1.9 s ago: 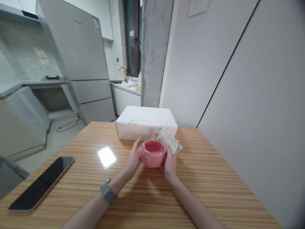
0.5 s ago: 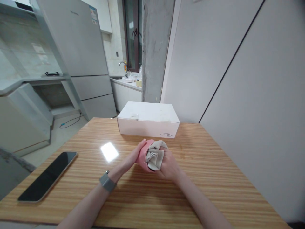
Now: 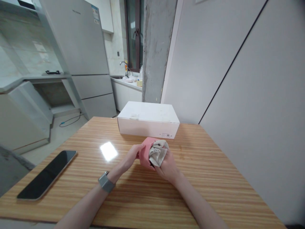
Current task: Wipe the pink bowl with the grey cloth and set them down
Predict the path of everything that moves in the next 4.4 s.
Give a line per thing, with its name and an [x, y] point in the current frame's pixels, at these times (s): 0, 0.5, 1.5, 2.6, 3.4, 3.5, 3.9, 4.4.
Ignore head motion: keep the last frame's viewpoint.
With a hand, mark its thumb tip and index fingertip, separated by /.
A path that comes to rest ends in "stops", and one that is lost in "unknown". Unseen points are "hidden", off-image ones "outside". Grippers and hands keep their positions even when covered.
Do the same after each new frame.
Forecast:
pink faceted bowl: [146, 152] [150, 149] [149, 152] [147, 155] [146, 157] [148, 155] [153, 150] [146, 156]
grey cloth: [159, 153] [161, 149] [163, 155] [157, 160] [156, 163] [158, 163] [165, 158] [157, 162]
left hand: [145, 141]/[153, 146] [149, 144]/[154, 142] [147, 140]/[153, 145] [148, 143]/[154, 148] [149, 144]/[154, 150] [150, 146]/[156, 149] [150, 150]/[156, 145] unknown
right hand: [151, 162]/[146, 158] [155, 155]/[151, 153] [154, 164]/[150, 159] [151, 168]/[149, 166] [151, 170]/[150, 170] [153, 169]/[152, 169] [157, 165]/[155, 163] [152, 170]/[149, 167]

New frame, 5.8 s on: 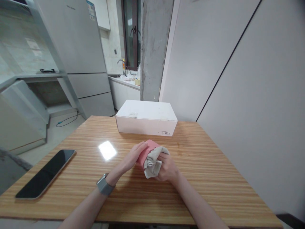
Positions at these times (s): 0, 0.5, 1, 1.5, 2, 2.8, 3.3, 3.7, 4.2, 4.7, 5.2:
pink faceted bowl: [145, 153] [153, 148] [148, 152] [145, 154] [153, 149] [154, 148] [147, 154] [154, 152] [152, 149] [147, 155] [151, 147]
grey cloth: [154, 162] [166, 155] [159, 157] [157, 162] [166, 153] [167, 152] [159, 160] [167, 158] [165, 154] [157, 163] [165, 146]
left hand: [147, 142]/[152, 148] [152, 150]/[157, 142] [149, 143]/[155, 147] [146, 141]/[152, 146] [152, 150]/[157, 147] [152, 150]/[157, 145] [148, 144]/[154, 148] [150, 150]/[155, 146] [153, 152]/[155, 145] [150, 146]/[155, 147] [158, 159]/[155, 142]
right hand: [150, 169]/[149, 168] [158, 160]/[156, 159] [154, 167]/[151, 164] [152, 170]/[151, 169] [160, 159]/[155, 157] [160, 158]/[156, 154] [153, 169]/[150, 165] [158, 166]/[156, 164] [159, 161]/[154, 158] [151, 172]/[150, 171] [158, 150]/[154, 146]

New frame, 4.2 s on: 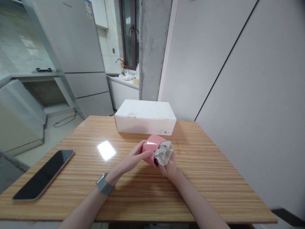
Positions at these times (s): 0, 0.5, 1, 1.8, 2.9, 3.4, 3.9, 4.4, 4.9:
pink faceted bowl: [152, 148] [146, 154] [150, 146] [150, 155] [149, 146] [147, 145] [149, 147] [153, 145] [150, 142]
grey cloth: [164, 153] [156, 162] [164, 145] [158, 138] [160, 138] [157, 139] [164, 139] [165, 131] [152, 160]
left hand: [152, 151]/[154, 144] [149, 145]/[154, 146] [157, 158]/[154, 141] [144, 141]/[151, 145] [146, 140]/[149, 135] [143, 139]/[146, 135] [154, 151]/[155, 143] [154, 155]/[147, 136] [155, 155]/[139, 130]
right hand: [158, 159]/[153, 157] [150, 171]/[150, 169] [157, 149]/[153, 145] [160, 140]/[153, 140] [162, 142]/[162, 135] [159, 146]/[157, 136] [164, 145]/[161, 136] [168, 136]/[158, 134] [151, 144]/[145, 141]

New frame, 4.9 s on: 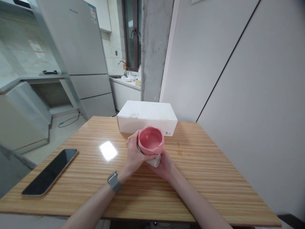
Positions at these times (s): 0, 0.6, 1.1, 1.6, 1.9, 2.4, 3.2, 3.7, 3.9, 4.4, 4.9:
pink faceted bowl: [151, 142] [153, 146] [149, 141] [187, 145] [196, 147] [193, 146] stops
grey cloth: [153, 160] [167, 142] [192, 171] [204, 184] [205, 181] [209, 180] stops
left hand: [156, 156]/[141, 131] [157, 159]/[147, 133] [154, 151]/[143, 131] [194, 159]/[182, 134] [203, 160]/[191, 136] [180, 164]/[180, 154] [142, 179]/[140, 186] stops
right hand: [153, 145]/[147, 142] [168, 139]/[159, 136] [201, 158]/[189, 161] [211, 168]/[209, 157] [212, 166]/[212, 157] [198, 169]/[196, 163] [159, 182]/[161, 190] stops

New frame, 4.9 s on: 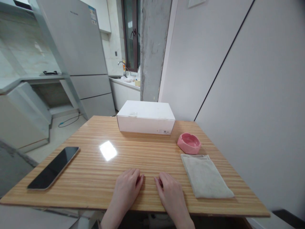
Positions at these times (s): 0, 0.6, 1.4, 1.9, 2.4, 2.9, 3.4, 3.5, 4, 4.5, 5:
pink faceted bowl: [189, 143] [189, 143] [147, 138] [122, 135] [116, 135] stops
grey cloth: [205, 176] [205, 176] [205, 176] [205, 176] [204, 174] [180, 180] [104, 177] [101, 176] [97, 177] stops
right hand: [157, 178]/[158, 185] [157, 178]/[159, 185] [163, 181]/[158, 181] [158, 176]/[158, 185] [191, 187]/[195, 180] [166, 189]/[166, 185] [181, 189]/[184, 181] [182, 187]/[182, 183] [162, 172]/[163, 179] stops

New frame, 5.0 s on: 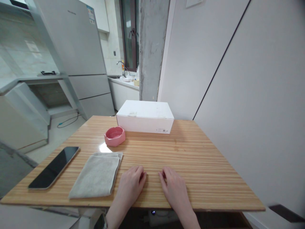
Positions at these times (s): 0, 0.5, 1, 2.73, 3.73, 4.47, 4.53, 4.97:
pink faceted bowl: [115, 136] [115, 136] [115, 136] hidden [150, 140] [150, 140] [151, 139] [155, 141]
grey cloth: [98, 175] [98, 175] [98, 175] [98, 175] [134, 168] [155, 143] [156, 142] [165, 131]
right hand: [161, 172]/[162, 179] [161, 172]/[162, 178] [162, 173]/[162, 178] [162, 172]/[163, 178] [170, 175]/[156, 172] unknown

